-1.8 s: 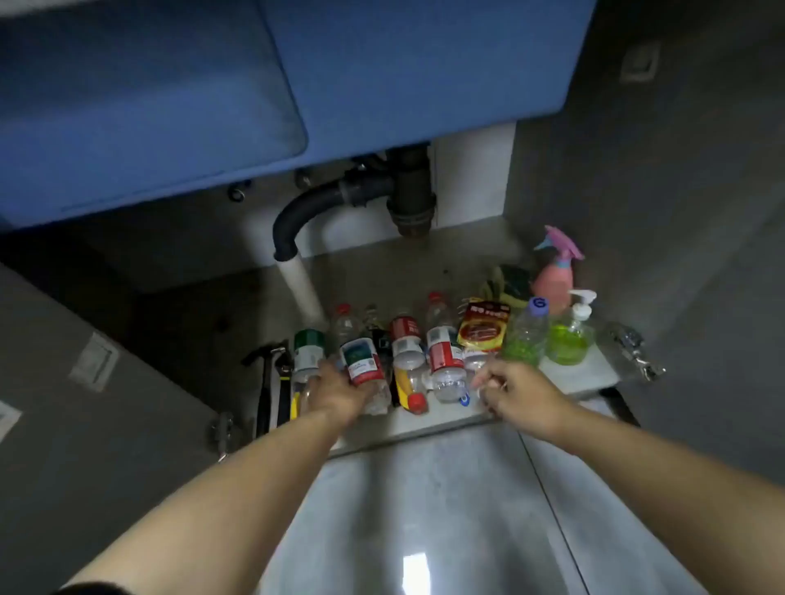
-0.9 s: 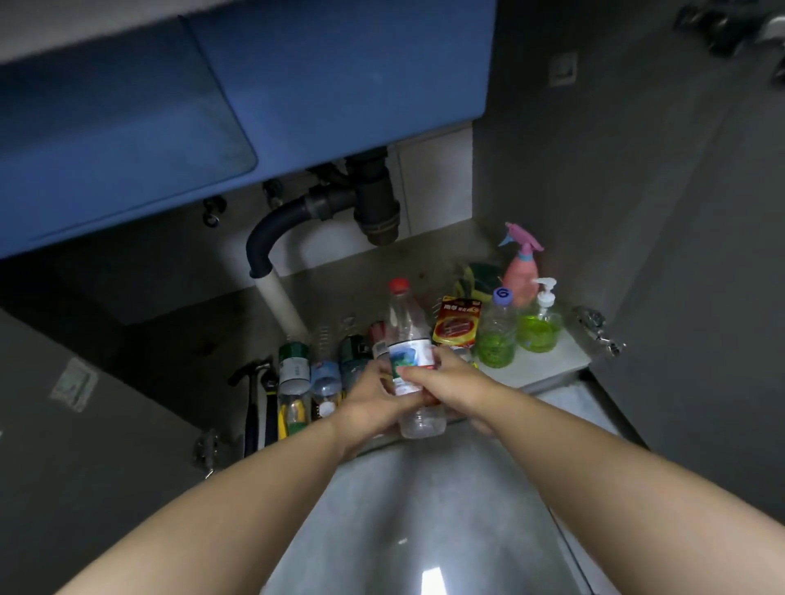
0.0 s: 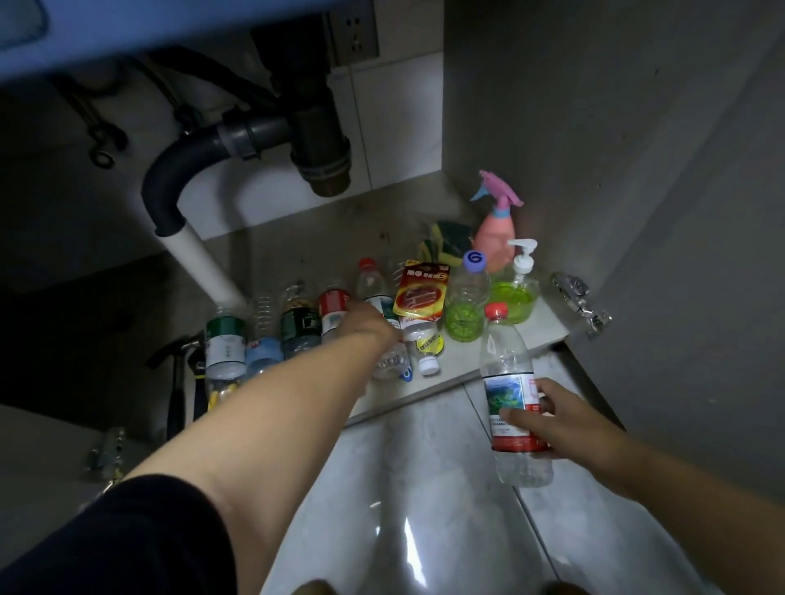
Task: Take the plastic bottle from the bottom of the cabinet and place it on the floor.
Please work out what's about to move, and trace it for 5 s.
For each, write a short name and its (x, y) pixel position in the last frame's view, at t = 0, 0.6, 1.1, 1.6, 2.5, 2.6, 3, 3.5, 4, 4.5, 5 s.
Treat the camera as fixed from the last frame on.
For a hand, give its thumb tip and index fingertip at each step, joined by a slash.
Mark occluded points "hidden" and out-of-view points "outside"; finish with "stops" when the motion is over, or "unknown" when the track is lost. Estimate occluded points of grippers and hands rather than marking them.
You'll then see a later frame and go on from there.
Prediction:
clear bottle with red cap and red-white label: (512, 397) (542, 415) (577, 466) (615, 451) (593, 407) (593, 408) (573, 399) stops
clear bottle with red cap and red-white label: (381, 314) (399, 343) (524, 476) (522, 466) (575, 438) (576, 439) (567, 435) stops
clear bottle with red cap and red-white label: (335, 310) (335, 310) (335, 310) (335, 310) (335, 310) (335, 310) (335, 310) (335, 310) (323, 310) (369, 401) (427, 486)
clear bottle with white cap and orange-white label: (421, 331) (421, 331) (421, 331) (421, 331) (421, 331) (421, 331) (421, 331) (421, 331) (391, 308) (490, 417) (539, 442)
left hand: (410, 330)/(367, 311) (430, 377)/(404, 347) (557, 516)/(516, 480) (560, 503)/(507, 451) (578, 462)/(558, 416) (575, 463)/(556, 416) (425, 415)/(437, 414) (371, 361)/(327, 340) (334, 361)/(321, 352) (321, 463)/(325, 454) (361, 460)/(370, 460)
right hand: (502, 417)/(509, 398) (525, 428)/(534, 409) (576, 496)/(596, 469) (618, 524)/(622, 468) (613, 513)/(623, 452) (610, 517)/(622, 456) (527, 488)/(520, 451) (412, 366)/(444, 353) (402, 361)/(399, 371) (553, 474)/(569, 492) (556, 492)/(563, 496)

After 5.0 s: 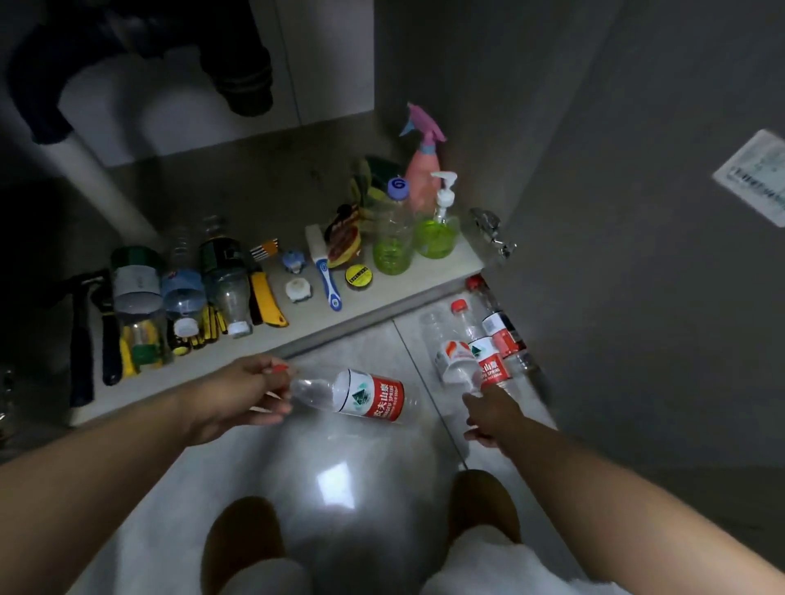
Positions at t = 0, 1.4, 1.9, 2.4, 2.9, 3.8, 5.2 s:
clear bottle with red cap and red-white label: (350, 391) (416, 361) (411, 368) stops
clear bottle with white cap and orange-white label: (451, 355) (434, 361) stops
clear bottle with light blue label: (183, 286) (183, 286) (183, 286) (183, 286) (182, 257) (200, 279) (370, 390)
clear bottle with dark green label: (226, 270) (226, 270) (226, 270) (226, 270) (224, 265) (244, 264) (381, 363)
left hand: (287, 375)/(297, 376) (311, 402)/(320, 406) (253, 366)/(263, 365) (180, 324)/(170, 309) (203, 280)/(171, 255) (215, 294)/(172, 261) (368, 409)/(343, 367)
right hand: (463, 394)/(470, 398) (408, 383)/(452, 372) (425, 390)/(459, 358) (307, 346)/(309, 323) (212, 283)/(246, 257) (229, 280)/(245, 270) (391, 411)/(378, 366)

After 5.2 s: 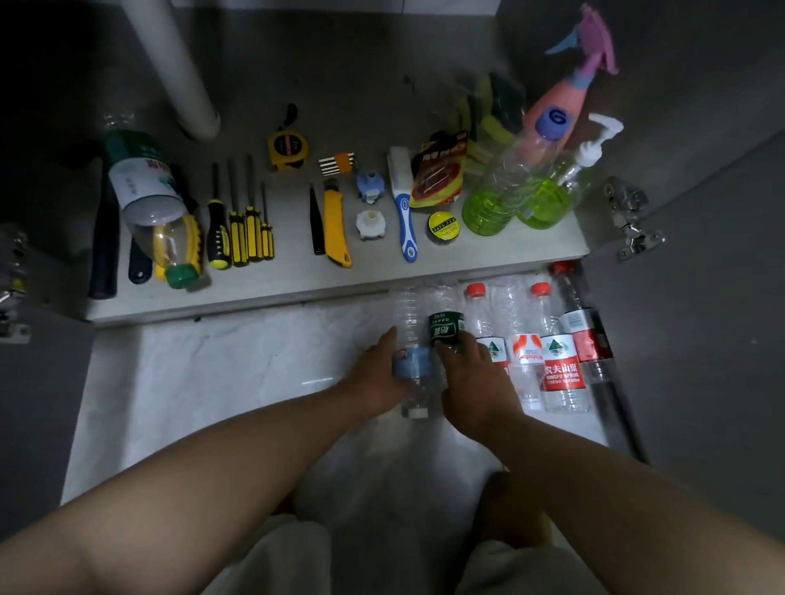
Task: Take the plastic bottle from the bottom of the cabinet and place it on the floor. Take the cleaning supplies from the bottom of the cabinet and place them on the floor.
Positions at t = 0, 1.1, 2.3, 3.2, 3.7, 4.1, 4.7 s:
clear bottle with dark green label: (446, 336) (461, 383) stops
clear bottle with green cap and green-white label: (147, 196) (252, 221) (368, 346) (381, 347) (379, 354) stops
red and yellow blister packet: (438, 172) (435, 169) (448, 345) (445, 333) stops
purple-capped bottle of green liquid: (513, 175) (513, 175) (513, 175) (513, 175) (513, 175) (513, 175) (528, 200)
left hand: (421, 384)/(397, 327) (292, 269)/(238, 209) (388, 370)/(363, 338) (404, 364)/(384, 323) (426, 315)/(421, 295) (415, 239)/(417, 229) (486, 255)/(469, 175)
right hand: (445, 393)/(440, 337) (433, 212)/(445, 167) (487, 342)/(484, 346) (487, 388)/(516, 366) (519, 319)/(524, 328) (527, 221)/(543, 193) (559, 157)/(570, 142)

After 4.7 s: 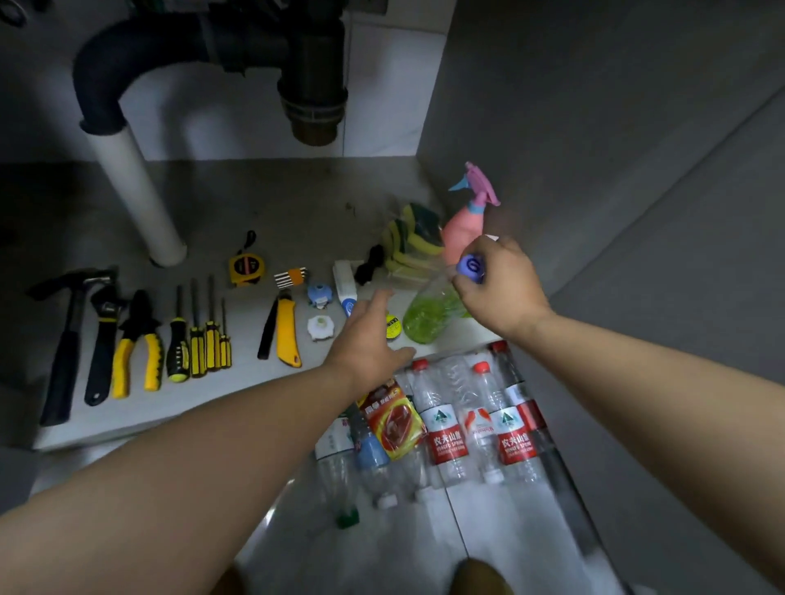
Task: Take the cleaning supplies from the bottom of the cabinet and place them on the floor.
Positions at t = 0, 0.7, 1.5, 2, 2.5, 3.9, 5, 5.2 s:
purple-capped bottle of green liquid: (442, 303) (372, 343) (202, 451) (208, 437) (215, 437) stops
pump bottle of green soap: (471, 283) (468, 283) (281, 455) (279, 424) (283, 413) stops
pink spray bottle: (465, 223) (465, 223) (465, 223) (465, 223) (465, 223) (377, 251) (299, 247) (294, 251)
left hand: (416, 349)/(394, 286) (404, 360)/(376, 318) (219, 473)/(191, 430) (224, 457)/(187, 422) (230, 379)/(194, 335) (399, 290)/(363, 249) (329, 258)/(293, 238) (325, 268)/(287, 245)
right hand: (457, 271)/(464, 260) (480, 262)/(488, 229) (289, 433)/(286, 425) (280, 413)/(267, 409) (357, 361)/(343, 357) (401, 196)/(396, 207) (382, 240)/(399, 251) (394, 238)/(413, 246)

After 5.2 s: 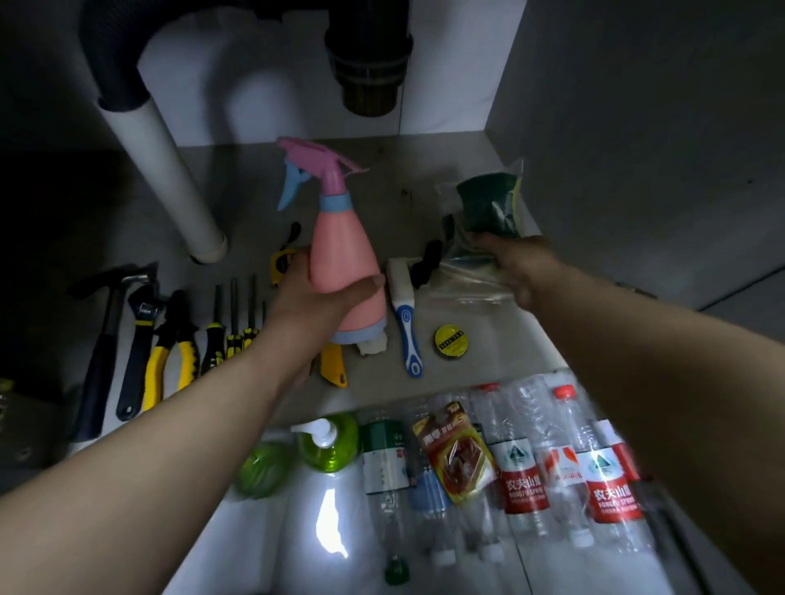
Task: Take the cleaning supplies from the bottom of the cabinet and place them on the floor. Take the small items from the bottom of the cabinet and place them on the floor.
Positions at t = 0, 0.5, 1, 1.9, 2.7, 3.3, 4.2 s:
pink spray bottle: (342, 252) (208, 366) (85, 522) (185, 489) stops
clear bag of green-yellow sponges: (483, 227) (443, 403) (287, 594) outside (300, 531) (297, 516) (289, 530)
left hand: (380, 275)/(334, 243) (247, 439)/(191, 349) outside/(49, 520) outside/(292, 548) (272, 557)/(259, 502) outside/(294, 519) (395, 312)/(405, 286)
right hand: (465, 234)/(487, 243) (433, 433)/(435, 382) outside/(286, 583) (289, 578)/outside (319, 581)/(304, 588) (346, 559)/(350, 559) (454, 368)/(446, 324)

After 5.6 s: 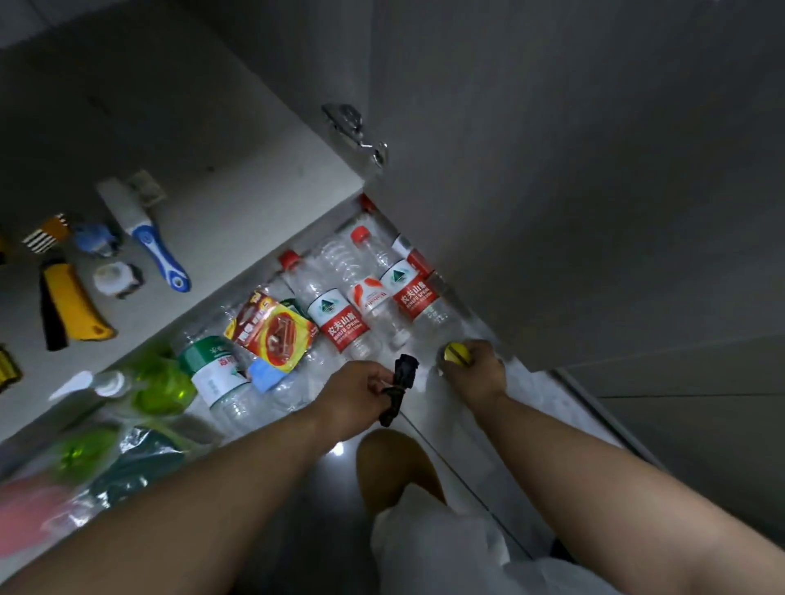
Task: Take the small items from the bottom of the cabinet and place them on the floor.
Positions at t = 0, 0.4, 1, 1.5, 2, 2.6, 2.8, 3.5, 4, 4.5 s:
small black sunglasses: (399, 388) (417, 387) (400, 361) stops
blue and white brush: (143, 234) (143, 234) (143, 234) (143, 234) (137, 236) (440, 388) (483, 399) (490, 376) stops
small round white plastic item: (115, 278) (115, 278) (115, 278) (115, 278) (121, 273) (314, 326) (355, 365) (383, 374) (432, 381) hidden
left hand: (382, 401)/(393, 389) (404, 391)/(415, 385) (239, 361)/(252, 361) (106, 306)/(102, 256) (117, 281)/(123, 257) (336, 348)/(331, 319) (363, 386)/(374, 359) (397, 395)/(392, 366) (337, 373)/(348, 359) (223, 305)/(231, 295)
right hand: (443, 360)/(462, 350) (415, 383)/(411, 391) (397, 362)/(410, 353) (168, 270)/(179, 259) (172, 269)/(183, 248) (438, 431)/(449, 435) (458, 426)/(466, 437) (370, 381)/(371, 376) (425, 383)/(447, 379) (346, 323)/(337, 322)

